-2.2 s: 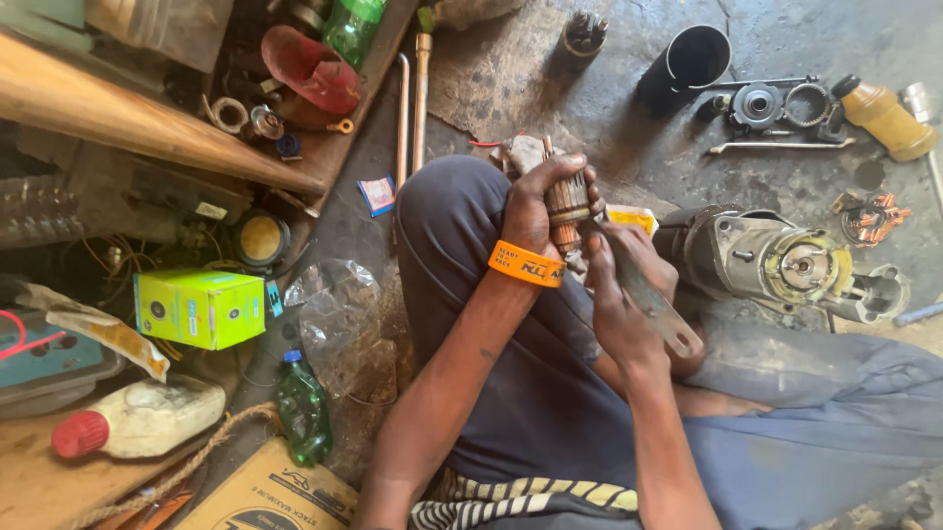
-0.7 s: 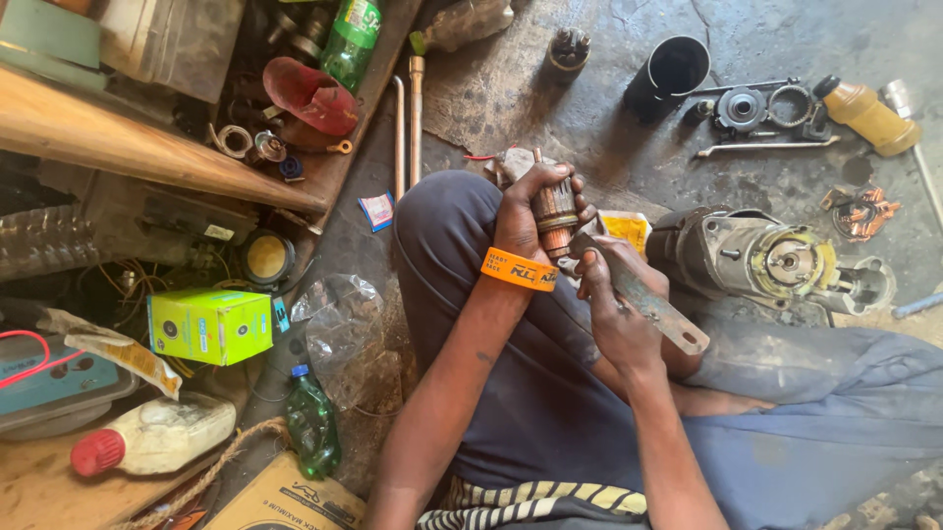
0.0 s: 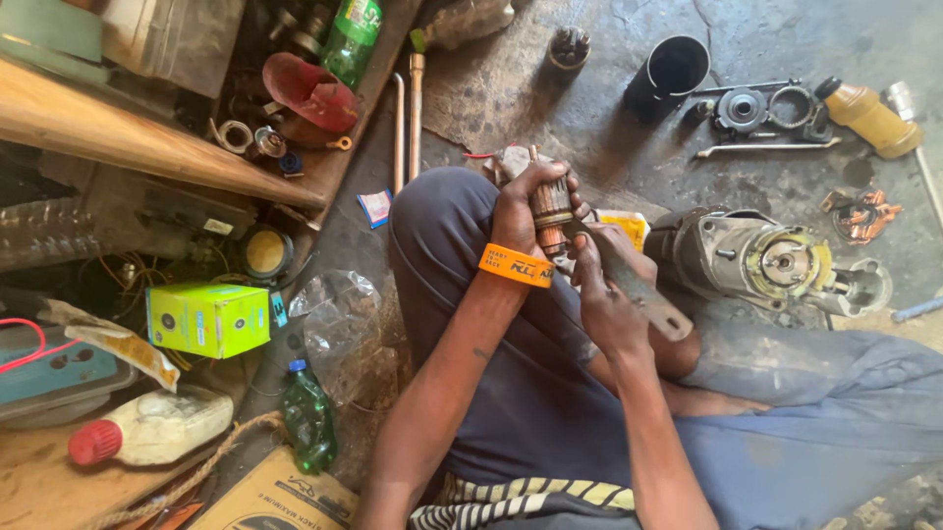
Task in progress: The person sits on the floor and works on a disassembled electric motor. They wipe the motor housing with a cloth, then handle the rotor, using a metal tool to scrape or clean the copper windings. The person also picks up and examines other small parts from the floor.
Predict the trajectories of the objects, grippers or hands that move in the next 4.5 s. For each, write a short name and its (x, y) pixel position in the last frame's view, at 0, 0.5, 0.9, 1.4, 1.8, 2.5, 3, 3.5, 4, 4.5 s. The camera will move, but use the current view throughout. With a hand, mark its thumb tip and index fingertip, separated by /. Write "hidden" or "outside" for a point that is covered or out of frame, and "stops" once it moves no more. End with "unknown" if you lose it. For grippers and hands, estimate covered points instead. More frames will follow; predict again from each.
copper-wound motor rotor: (551, 208) (543, 211) (546, 213) (554, 211) (551, 214) (568, 212) stops
flat metal scraper blade: (631, 283) (642, 292) (636, 293) (645, 291) (644, 292) (659, 299) (650, 303) (641, 300) (635, 294) (651, 299)
left hand: (558, 170)/(565, 175) (543, 172)/(558, 170) (551, 174)/(564, 173) (556, 170)/(567, 171) (556, 175)/(570, 173) (550, 157)/(582, 169) (555, 163)/(584, 170) (551, 161)/(576, 169) stops
right hand: (584, 245)/(578, 246) (583, 255)/(579, 244) (585, 248)/(580, 244) (590, 243)/(583, 241) (588, 250)/(578, 248) (600, 257)/(593, 256) (594, 256)/(590, 263) (592, 249)/(588, 250) (593, 250)/(587, 245) (595, 256)/(589, 247)

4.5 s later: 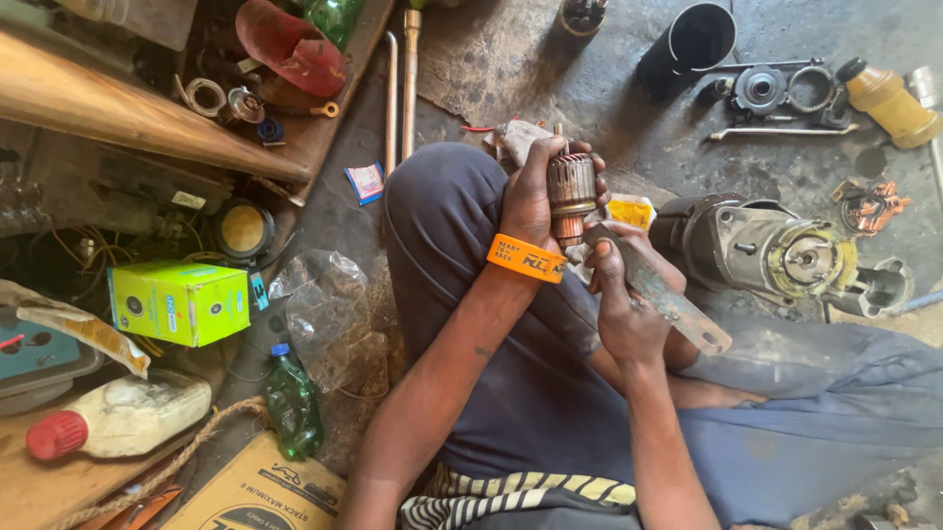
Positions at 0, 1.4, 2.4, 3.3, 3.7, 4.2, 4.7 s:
copper-wound motor rotor: (570, 194) (562, 195) (559, 186) (550, 191) stops
flat metal scraper blade: (659, 290) (657, 284) (651, 282) (658, 286) (651, 289) (636, 295) (653, 296)
left hand: (554, 137)/(583, 148) (548, 138)/(574, 147) (543, 134)/(570, 146) (535, 133)/(567, 144) stops

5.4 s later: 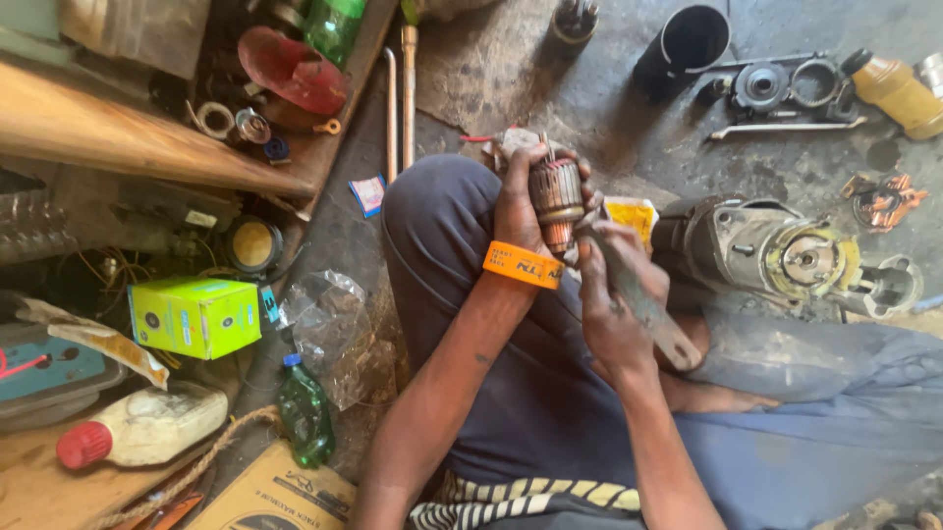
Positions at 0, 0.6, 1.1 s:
copper-wound motor rotor: (556, 202) (566, 194) (578, 197)
flat metal scraper blade: (639, 296) (667, 283) (665, 287)
left hand: (540, 144)/(568, 154) (567, 152)/(584, 143) (564, 148)/(592, 146)
right hand: (589, 245)/(584, 240) (620, 234)/(592, 245) (608, 236)/(602, 261)

